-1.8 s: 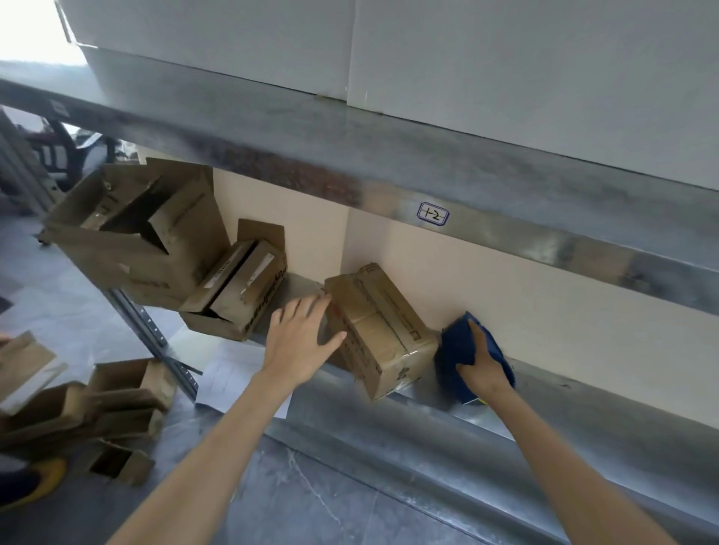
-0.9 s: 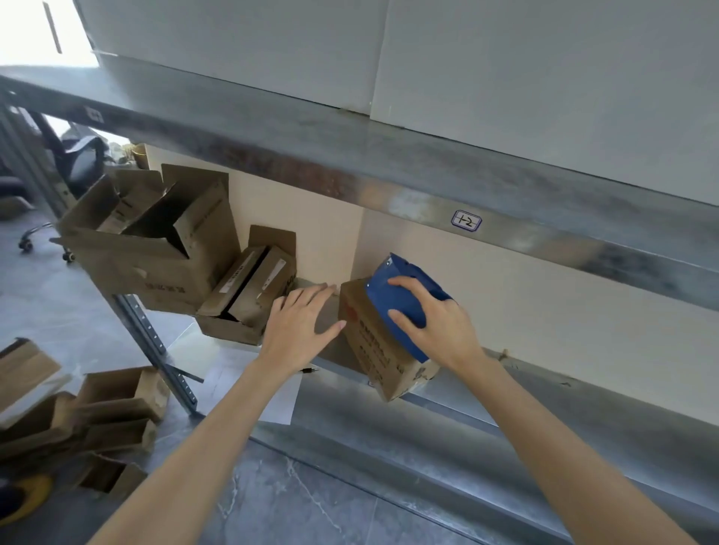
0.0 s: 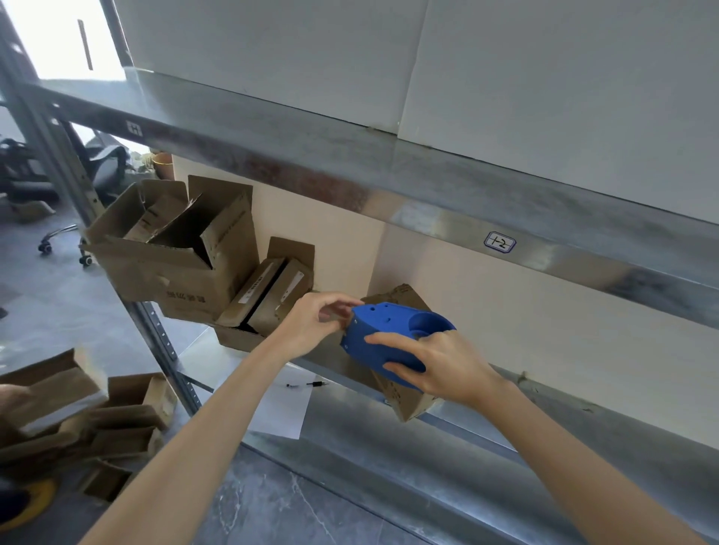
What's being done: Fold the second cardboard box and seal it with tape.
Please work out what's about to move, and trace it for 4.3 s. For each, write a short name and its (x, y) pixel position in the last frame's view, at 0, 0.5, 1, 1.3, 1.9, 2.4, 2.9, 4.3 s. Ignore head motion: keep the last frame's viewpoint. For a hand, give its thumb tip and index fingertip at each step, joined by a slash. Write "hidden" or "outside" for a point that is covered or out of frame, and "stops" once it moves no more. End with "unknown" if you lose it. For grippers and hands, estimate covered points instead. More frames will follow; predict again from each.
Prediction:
blue tape dispenser: (395, 339) (387, 346) (406, 361) (417, 367) (446, 388) (465, 396) (542, 407) (561, 416)
left hand: (341, 320)/(361, 305) (334, 325)/(347, 320) (349, 340)/(363, 335) (363, 344)/(374, 337) (382, 357)/(396, 354) (396, 364)/(410, 362) (357, 361)/(359, 360) (416, 388)/(422, 367)
right hand: (388, 357)/(374, 331) (381, 365)/(365, 330) (399, 380)/(382, 344) (409, 389)/(393, 349) (443, 406)/(424, 370) (461, 413)/(441, 377) (537, 421)/(515, 383) (548, 422)/(532, 387)

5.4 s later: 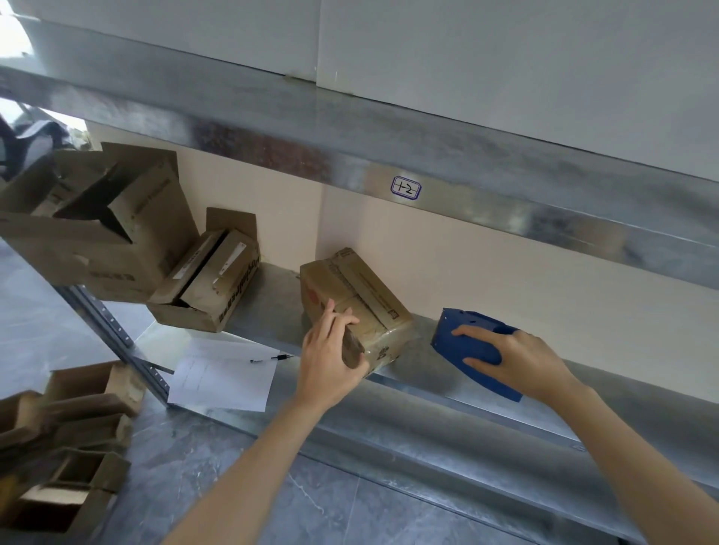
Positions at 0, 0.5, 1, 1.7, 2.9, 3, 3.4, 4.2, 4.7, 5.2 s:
small taped cardboard box: (354, 308) (343, 310) (330, 308) (330, 309) (330, 307) (332, 308) (330, 308) stops
blue tape dispenser: (480, 349) (457, 350) (421, 345) (429, 345) (422, 335) (420, 335) (411, 322) stops
left hand: (366, 354)/(358, 325) (341, 355)/(332, 320) (323, 351)/(316, 312) (323, 352)/(317, 312) (323, 351)/(316, 310) (323, 350)/(318, 309) (326, 343)/(316, 299) (319, 330)/(310, 293) (306, 322)/(310, 297) (327, 325)/(314, 300)
right hand: (467, 356)/(454, 325) (450, 371)/(435, 339) (420, 362)/(405, 332) (424, 354)/(409, 325) (414, 346)/(412, 312) (413, 346)/(413, 309) (387, 328)/(390, 289) (333, 324)/(341, 305) (339, 317)/(341, 306) (332, 322)/(340, 307)

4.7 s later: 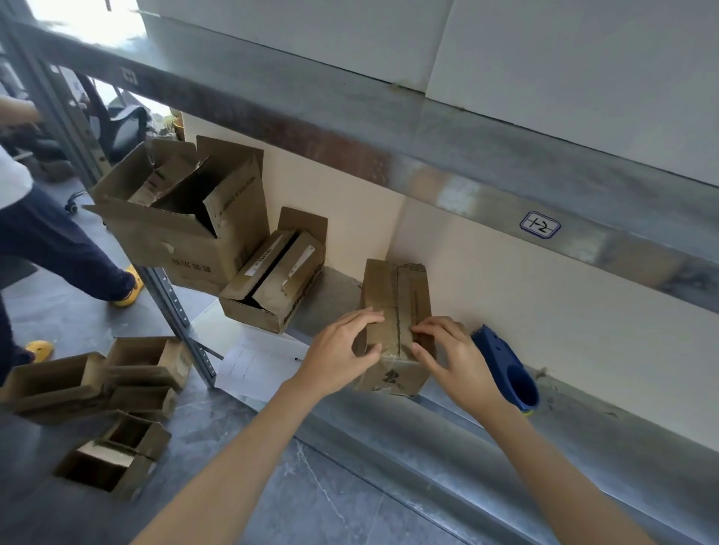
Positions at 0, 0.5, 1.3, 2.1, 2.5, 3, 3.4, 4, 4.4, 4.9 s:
small taped cardboard box: (397, 325) (397, 325) (396, 326) (395, 326) (386, 326) (377, 330) (380, 327) (389, 324) stops
blue tape dispenser: (504, 369) (504, 369) (504, 369) (504, 369) (504, 369) (504, 369) (504, 369) (504, 369) (487, 370) (501, 374)
left hand: (378, 343)/(384, 317) (400, 350)/(388, 321) (368, 343)/(383, 324) (394, 351)/(382, 319) (345, 344)/(342, 311) (358, 357)/(343, 310) (335, 322)/(339, 296) (360, 318)/(352, 283) (363, 308)/(353, 274) (378, 320)/(357, 282)
right hand: (414, 344)/(414, 330) (407, 348)/(413, 331) (433, 349)/(416, 329) (431, 337)/(418, 325) (393, 363)/(390, 334) (400, 348)/(403, 291) (417, 354)/(421, 313) (417, 358)/(423, 324) (481, 357)/(492, 331) (478, 380)/(490, 337)

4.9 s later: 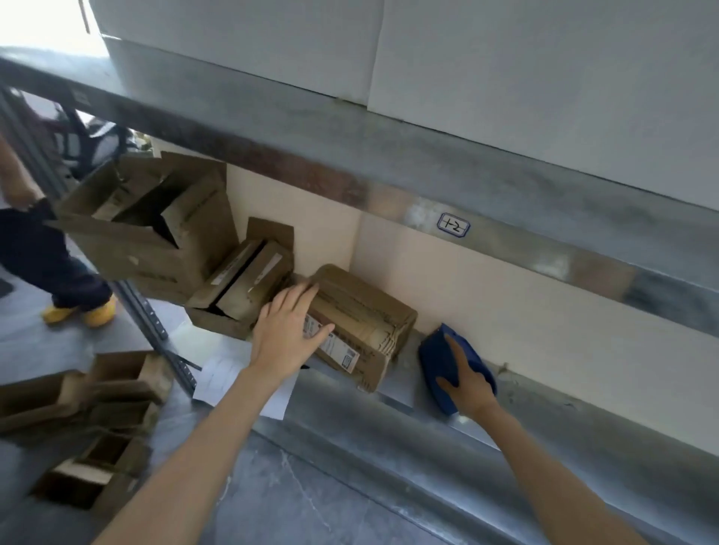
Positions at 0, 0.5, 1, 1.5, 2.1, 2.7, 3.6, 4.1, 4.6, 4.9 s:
small taped cardboard box: (357, 326) (357, 326) (357, 326) (344, 324) (295, 356) stops
blue tape dispenser: (454, 369) (461, 365) (423, 301) (418, 320) (346, 338) (325, 350) (391, 338) (420, 341) (454, 351) (469, 365)
left hand: (332, 321)/(315, 286) (328, 333)/(309, 293) (324, 315)/(315, 284) (352, 325)/(333, 300) (301, 301)/(313, 277) (279, 321)/(298, 307) (251, 314)/(252, 310) (290, 314)/(290, 309) (329, 327)/(329, 325) (342, 343)/(348, 330)
right hand: (439, 377)/(450, 335) (453, 373)/(451, 321) (412, 316)/(403, 274) (404, 320)/(405, 285) (343, 347)/(328, 306) (322, 365)/(305, 317) (388, 346)/(372, 309) (412, 360)/(399, 314) (443, 366)/(434, 319) (455, 366)/(448, 327)

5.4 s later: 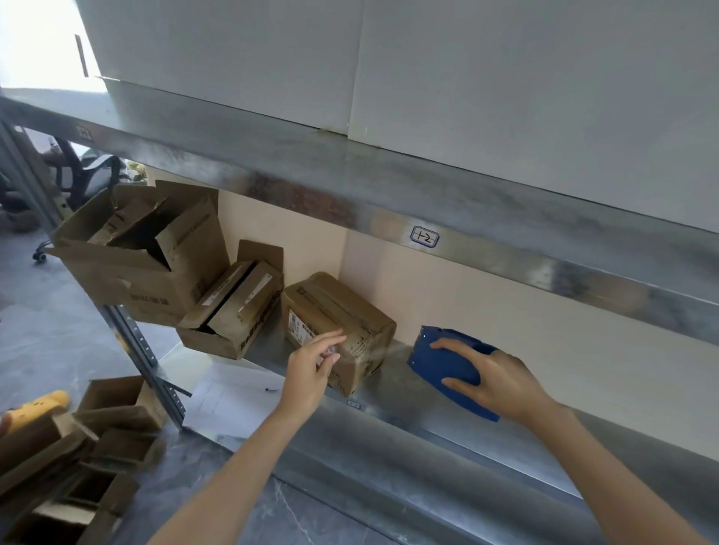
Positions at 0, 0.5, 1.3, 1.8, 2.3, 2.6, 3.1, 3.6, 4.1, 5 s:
small taped cardboard box: (338, 330) (338, 330) (340, 327) (339, 326) (335, 331) (321, 332) stops
blue tape dispenser: (455, 369) (453, 367) (447, 363) (446, 363) (433, 362) (394, 361) (400, 360) (434, 367) (403, 354) (433, 365)
left hand: (336, 355)/(347, 336) (342, 358)/(348, 341) (341, 356)/(347, 342) (357, 368)/(347, 337) (338, 371)/(329, 340) (306, 373)/(310, 338) stops
right hand: (445, 370)/(435, 334) (443, 374)/(434, 338) (437, 368)/(431, 333) (435, 370)/(428, 335) (423, 373)/(410, 339) (393, 380)/(373, 344) (397, 374)/(379, 342) (426, 375)/(412, 342) (384, 370)/(374, 336) (420, 372)/(422, 336)

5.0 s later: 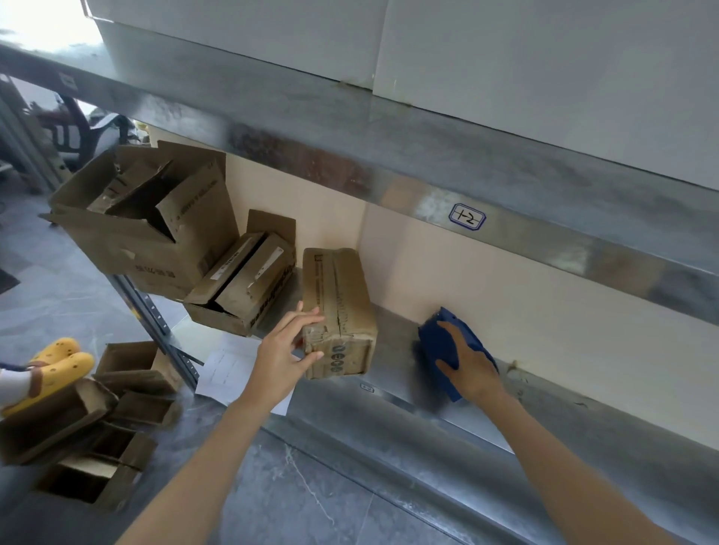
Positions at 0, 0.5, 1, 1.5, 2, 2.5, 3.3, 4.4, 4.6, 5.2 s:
left hand: (324, 356)/(324, 319) (326, 355)/(325, 317) (326, 346)/(322, 312) (326, 343)/(321, 313) (321, 333)/(323, 315) (316, 326)/(322, 312) (305, 332)/(319, 317) (323, 350)/(320, 317) (300, 346)/(297, 314) (332, 353)/(285, 301)
right hand: (439, 359)/(444, 321) (435, 346)/(446, 306) (355, 345)/(354, 309) (347, 342)/(354, 313) (351, 331)/(355, 311) (356, 322)/(354, 311) (377, 326)/(355, 312) (348, 348)/(352, 316) (343, 370)/(341, 323) (342, 352)/(340, 306)

